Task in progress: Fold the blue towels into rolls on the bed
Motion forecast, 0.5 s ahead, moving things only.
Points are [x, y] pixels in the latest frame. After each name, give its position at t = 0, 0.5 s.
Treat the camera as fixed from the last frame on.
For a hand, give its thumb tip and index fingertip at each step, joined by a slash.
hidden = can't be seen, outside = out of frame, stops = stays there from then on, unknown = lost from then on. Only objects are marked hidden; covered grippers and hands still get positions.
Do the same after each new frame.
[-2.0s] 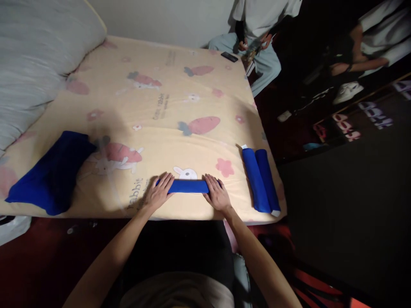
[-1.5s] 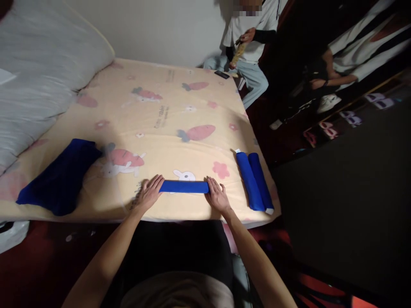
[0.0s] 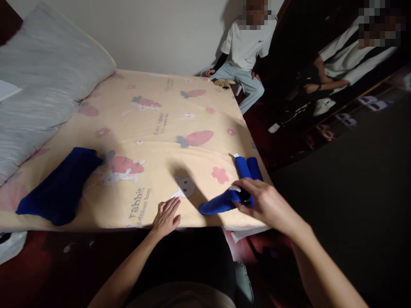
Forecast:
rolled blue towel: [223, 202] [267, 159]
right hand: [235, 197]/[231, 186] [279, 180]/[282, 170]

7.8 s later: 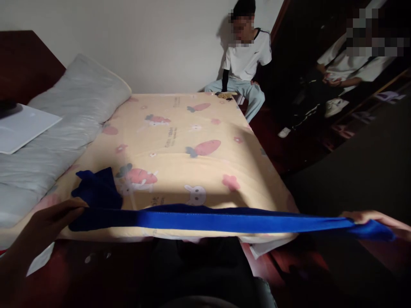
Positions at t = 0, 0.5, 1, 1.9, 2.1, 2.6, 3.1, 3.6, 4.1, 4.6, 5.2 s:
blue towel: [215, 221] [195, 205] [195, 151] [199, 199] stops
left hand: [85, 208]/[85, 206] [117, 173]/[112, 174] [100, 156]/[101, 156] [125, 224]/[131, 223] [123, 229]/[130, 227] [183, 203]/[188, 191] [147, 208]/[146, 197] [183, 196]/[187, 183] [155, 181]/[152, 174] [197, 186]/[198, 176] [173, 186]/[171, 177]

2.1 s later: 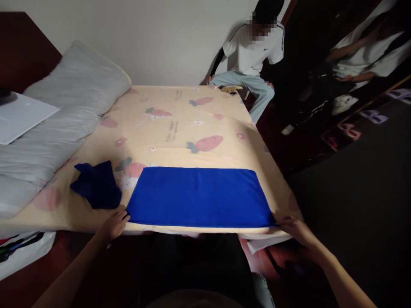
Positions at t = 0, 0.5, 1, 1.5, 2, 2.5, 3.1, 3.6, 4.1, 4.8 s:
left hand: [123, 222]/[129, 220] [183, 199]/[188, 186] [147, 202]/[145, 192] [183, 192]/[187, 179] [155, 176]/[152, 169] [198, 182]/[198, 172] [173, 182]/[171, 172] [158, 202]/[158, 190] [166, 204]/[168, 191] [122, 220]/[125, 209]
right hand: [276, 225]/[276, 227] [217, 196]/[212, 187] [252, 204]/[254, 194] [205, 191]/[204, 180] [245, 182]/[246, 173] [199, 181]/[198, 172] [226, 185]/[227, 174] [237, 202]/[238, 191] [227, 203]/[226, 190] [270, 221]/[268, 208]

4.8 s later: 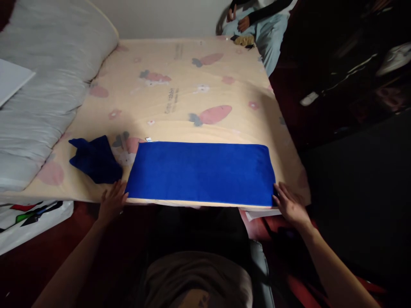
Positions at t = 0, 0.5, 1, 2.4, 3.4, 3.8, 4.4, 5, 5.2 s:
blue towel: [202, 174] [202, 174] [202, 173] [202, 173] [201, 171] [200, 171] [200, 171] [203, 162] [204, 143]
left hand: [125, 194]/[128, 184] [129, 193]/[124, 196] unknown
right hand: [275, 197]/[274, 184] [276, 197]/[283, 200] [278, 197]/[281, 202] [206, 168]/[207, 156] [192, 186]/[193, 173] [197, 215]/[197, 207] [199, 198]/[199, 207] [248, 197]/[246, 201] [272, 150]/[275, 156]

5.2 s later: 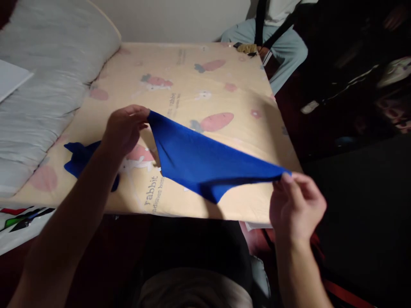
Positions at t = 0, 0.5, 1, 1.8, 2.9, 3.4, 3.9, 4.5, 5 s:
blue towel: [207, 160] [206, 118] [197, 174] [198, 181] [199, 184] [199, 185] [199, 184] stops
left hand: [151, 111]/[147, 114] [111, 97]/[104, 102] [163, 202]/[161, 204] [164, 212]/[161, 216] [179, 152]/[179, 149] unknown
right hand: [281, 173]/[284, 178] [301, 112]/[312, 110] [231, 211]/[233, 212] [233, 222]/[232, 222] [224, 153]/[226, 154] [226, 154]/[228, 152] [230, 149]/[229, 150] [215, 161]/[219, 152] [206, 182]/[206, 170]

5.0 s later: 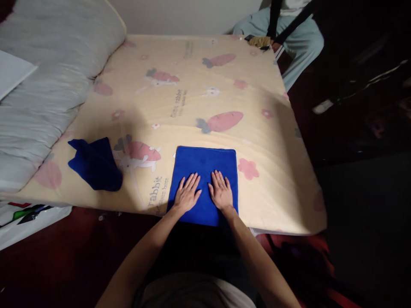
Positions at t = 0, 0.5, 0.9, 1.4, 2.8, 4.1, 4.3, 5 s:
left hand: [198, 190]/[199, 175] [199, 206]/[202, 192] [176, 211]/[182, 197] [191, 219]/[197, 203] [164, 214]/[169, 212] [178, 221]/[185, 208] [179, 223]/[184, 208] [193, 225]/[199, 210]
right hand: [211, 185]/[212, 173] [202, 203]/[199, 189] [226, 216]/[228, 203] [206, 221]/[206, 205] [239, 223]/[234, 218] [180, 220]/[178, 205] [193, 219]/[189, 206] [209, 226]/[205, 213]

